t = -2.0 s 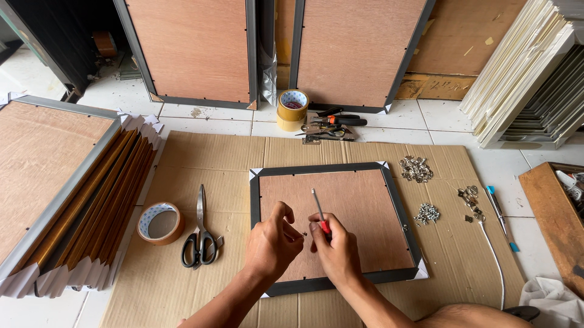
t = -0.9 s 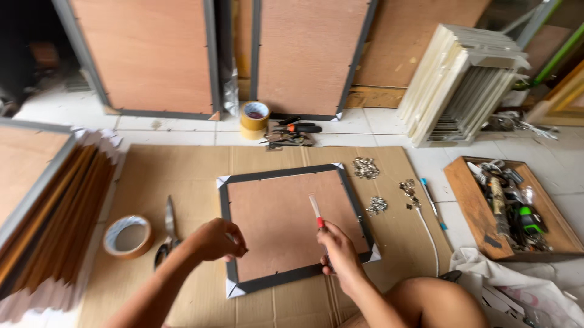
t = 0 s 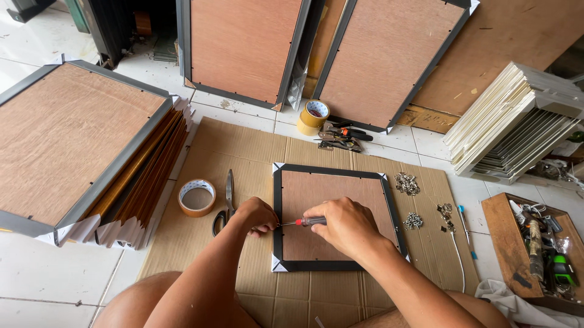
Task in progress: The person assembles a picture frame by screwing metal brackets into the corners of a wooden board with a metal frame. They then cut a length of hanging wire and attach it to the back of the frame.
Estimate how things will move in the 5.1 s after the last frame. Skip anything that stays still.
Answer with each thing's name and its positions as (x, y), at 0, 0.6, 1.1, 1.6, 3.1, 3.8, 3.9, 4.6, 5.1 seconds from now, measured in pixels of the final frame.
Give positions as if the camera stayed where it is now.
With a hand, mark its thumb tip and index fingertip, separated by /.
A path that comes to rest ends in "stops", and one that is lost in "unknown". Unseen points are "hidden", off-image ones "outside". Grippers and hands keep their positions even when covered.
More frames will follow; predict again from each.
red-handled screwdriver: (306, 221) (300, 222) (291, 214) (282, 214) (295, 214) stops
right hand: (317, 227)/(309, 218) (311, 226)/(300, 218) (304, 215)/(291, 214) (284, 203)/(286, 210) (297, 205)/(311, 206) (289, 205)/(297, 209) (288, 202)/(304, 205) (306, 209)/(292, 220) (303, 209)/(292, 216)

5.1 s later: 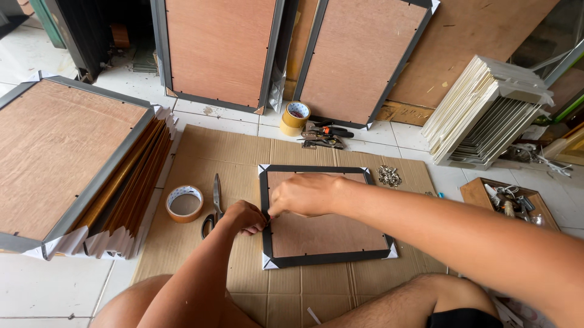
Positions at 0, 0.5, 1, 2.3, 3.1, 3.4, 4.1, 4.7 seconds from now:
right hand: (285, 208)/(275, 215) (291, 211)/(272, 217) (273, 213)/(279, 213) (284, 196)/(262, 210) (271, 202)/(282, 209) (277, 207)/(273, 220) (271, 199)/(292, 202) (288, 212)/(258, 196)

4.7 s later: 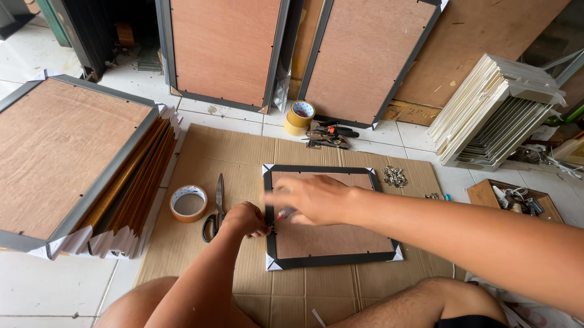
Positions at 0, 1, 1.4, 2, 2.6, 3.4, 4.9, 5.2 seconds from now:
right hand: (294, 215)/(263, 199) (297, 207)/(283, 212) (287, 214)/(281, 194) (294, 208)/(289, 210) (285, 210)/(279, 208) (297, 211)/(267, 200) (296, 208)/(265, 190) (283, 203)/(287, 210)

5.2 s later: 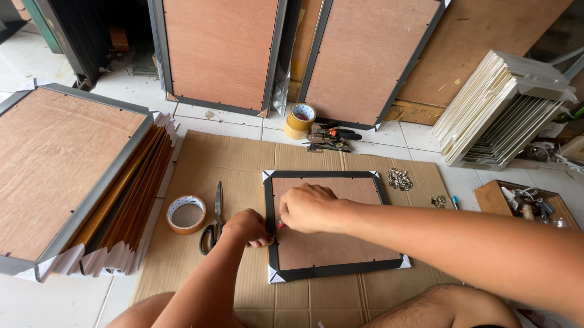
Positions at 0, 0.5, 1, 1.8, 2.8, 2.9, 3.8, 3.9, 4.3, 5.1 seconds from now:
red-handled screwdriver: (281, 223) (283, 223) (274, 225) (317, 291) (309, 296) stops
white hanging cord: (463, 268) (463, 268) (463, 268) (463, 268) (473, 258) (474, 259) outside outside (550, 277) (536, 258)
black spool of white cord: hidden hidden hidden hidden hidden hidden outside outside outside (524, 283)
left hand: (267, 244)/(263, 240) (268, 245)/(266, 239) (272, 242)/(268, 238) (288, 283)/(307, 254) (456, 296)/(454, 263) (476, 298)/(478, 268) outside (572, 273)/outside (431, 207)/(438, 212) (350, 198)/(356, 201)
right hand: (284, 213)/(289, 220) (285, 219)/(279, 217) (270, 224)/(258, 220) (345, 306)/(333, 286) (467, 285)/(465, 277) (472, 286)/(468, 284) outside outside outside/(581, 324) outside

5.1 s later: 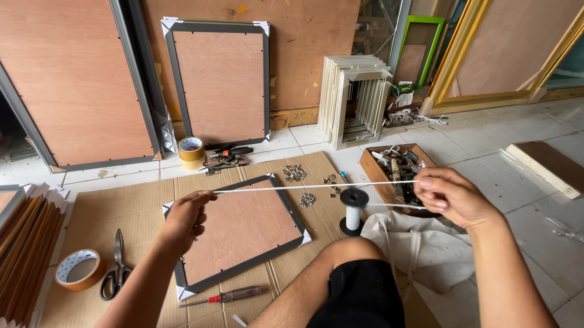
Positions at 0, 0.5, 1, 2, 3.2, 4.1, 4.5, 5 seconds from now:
white hanging cord: (315, 186) (230, 213) (225, 231) (197, 221) (203, 229) (201, 234) (203, 239) (194, 261)
black spool of white cord: (353, 211) (341, 217) (353, 216) (267, 271) (236, 271) stops
left hand: (207, 196)/(215, 197) (123, 248)/(129, 256) (142, 241)/(122, 231) (63, 190)/(55, 212) (190, 226)/(183, 240) (184, 241)/(189, 240) (204, 247)/(207, 245) (187, 273)/(186, 277)
right hand: (421, 185)/(418, 193) (325, 187)/(322, 195) (301, 209)/(298, 210) (249, 225)/(251, 238) (236, 235)/(235, 242) (231, 235)/(234, 248) (215, 249)/(217, 256) (187, 227)/(184, 229)

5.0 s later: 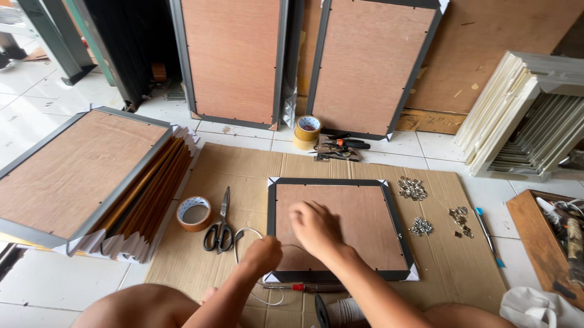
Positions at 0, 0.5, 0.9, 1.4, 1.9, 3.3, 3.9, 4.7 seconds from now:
black-handled scissors: (222, 222) (222, 220) (311, 188) (309, 259) (308, 260) (304, 238) (310, 233) (307, 242)
white hanging cord: (287, 245) (237, 250) (294, 233) (283, 229) (291, 218) (292, 219) (297, 221) (298, 226)
left hand: (274, 250)/(273, 253) (272, 239)/(269, 235) (285, 231)/(290, 238) (281, 220)/(273, 236) (283, 212)/(285, 213) (289, 220)/(291, 224) (296, 218)/(294, 226) (298, 230)/(296, 232)
right hand: (297, 214)/(292, 215) (207, 232)/(225, 225) (306, 194)/(319, 200) (325, 246)/(288, 280) (330, 250)/(292, 285) (305, 242)/(298, 261) (302, 262)/(313, 235) (299, 266)/(308, 259)

